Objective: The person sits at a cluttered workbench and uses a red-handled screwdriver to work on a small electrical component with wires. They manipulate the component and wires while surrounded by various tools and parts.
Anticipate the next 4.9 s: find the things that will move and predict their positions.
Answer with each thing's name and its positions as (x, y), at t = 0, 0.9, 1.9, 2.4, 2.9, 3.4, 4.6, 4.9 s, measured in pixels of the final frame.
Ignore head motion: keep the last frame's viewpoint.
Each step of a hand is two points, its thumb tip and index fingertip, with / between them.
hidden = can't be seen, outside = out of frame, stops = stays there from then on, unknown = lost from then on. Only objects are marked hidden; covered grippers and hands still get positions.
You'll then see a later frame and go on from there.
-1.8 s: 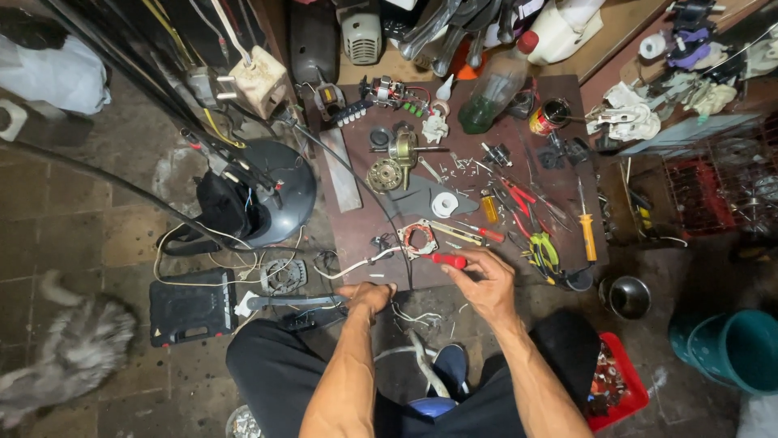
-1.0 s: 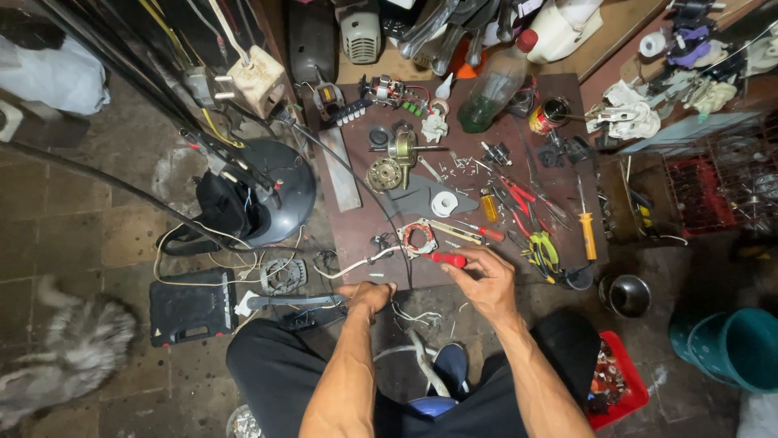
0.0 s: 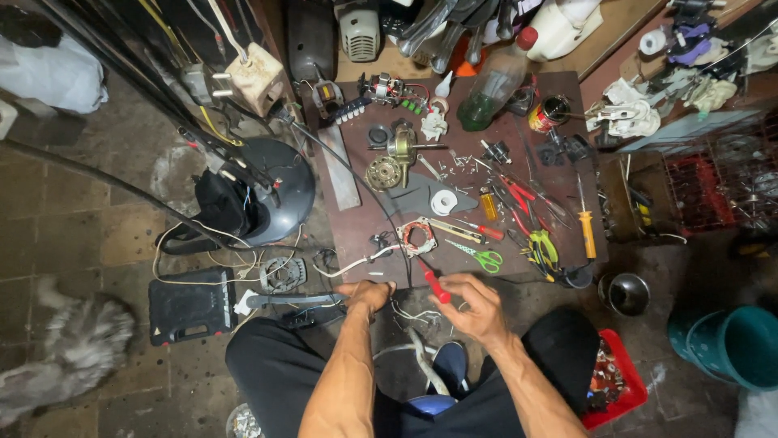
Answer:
red-handled screwdriver: (430, 279) (430, 284) (447, 259) (444, 257) (450, 239) (438, 227) stops
right hand: (432, 296)/(439, 290) (433, 305)/(443, 305) (452, 269)/(463, 262) (448, 267)/(455, 260) (454, 247)/(465, 238) (434, 236)/(442, 223) stops

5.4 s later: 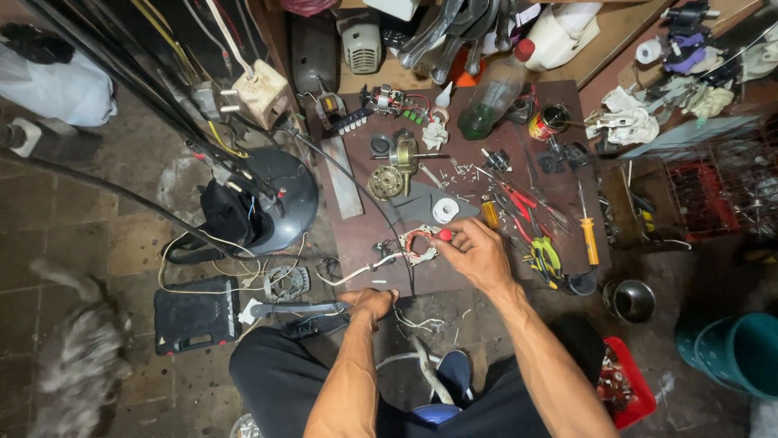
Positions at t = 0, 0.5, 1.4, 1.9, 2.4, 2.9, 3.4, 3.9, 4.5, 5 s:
right hand: (439, 243)/(445, 229) (432, 240)/(436, 226) (432, 238)/(437, 222) (442, 241)/(447, 226) (446, 244)/(452, 229) (449, 245)/(455, 228) (444, 245)/(447, 230) (442, 254)/(445, 238) (429, 250)/(430, 234) (424, 245)/(429, 229)

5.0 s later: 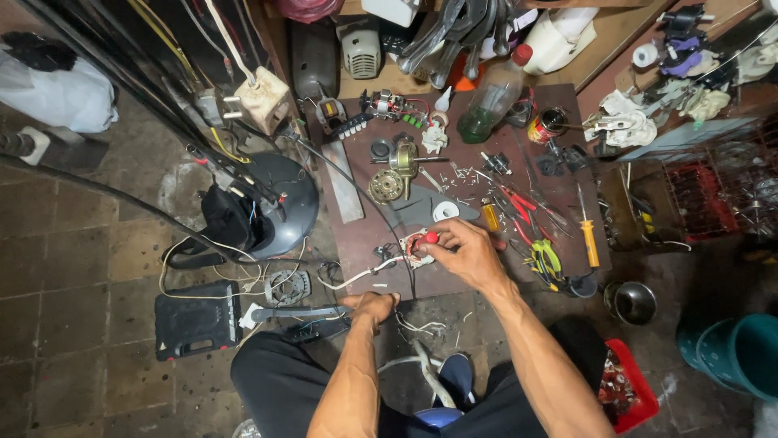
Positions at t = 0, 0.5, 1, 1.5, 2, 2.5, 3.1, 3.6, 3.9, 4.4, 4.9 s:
red-handled screwdriver: (428, 238) (433, 228) (435, 226) (428, 234) (430, 237) (436, 252) (443, 243) (445, 240) (440, 245) (436, 246) (433, 241)
left hand: (397, 294)/(360, 306) (399, 294)/(360, 305) (400, 295)/(362, 308) (402, 296)/(367, 309) (401, 295)/(364, 308) (399, 297)/(364, 308) (400, 298)/(365, 308) (400, 298)/(367, 310) (397, 296)/(377, 306) stops
right hand: (425, 248)/(430, 232) (431, 237)/(435, 221) (432, 237)/(438, 217) (425, 245)/(429, 224) (430, 246)/(435, 225) (440, 258)/(441, 241) (440, 250)/(442, 232) (441, 249)/(443, 233) (437, 251)/(440, 234) (433, 254)/(437, 240) (434, 250)/(437, 233)

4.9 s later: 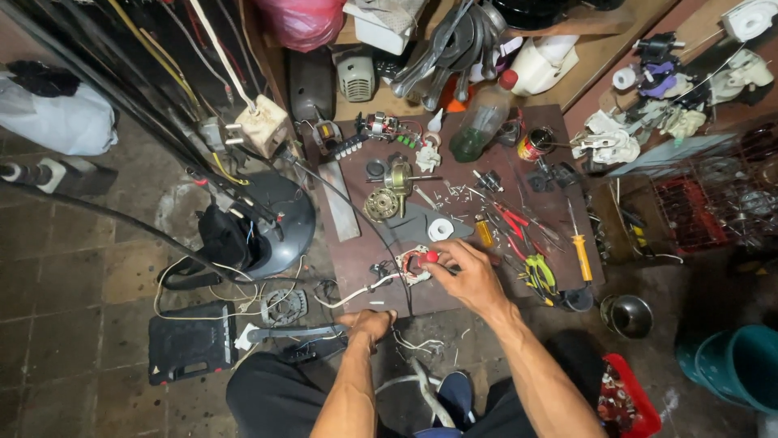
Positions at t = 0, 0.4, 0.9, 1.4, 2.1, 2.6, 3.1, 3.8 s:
left hand: (400, 311)/(370, 326) (395, 314)/(372, 325) (396, 311)/(359, 327) (395, 315)/(365, 324) (421, 286)/(406, 250) (422, 273)/(419, 252) (423, 270)/(419, 250) (394, 272)/(416, 247)
right hand: (428, 266)/(430, 250) (424, 270)/(427, 253) (425, 268)/(428, 252) (430, 268)/(434, 254) (421, 273)/(425, 255) (504, 238)/(509, 231) (495, 287)/(496, 286) (524, 278)/(549, 265)

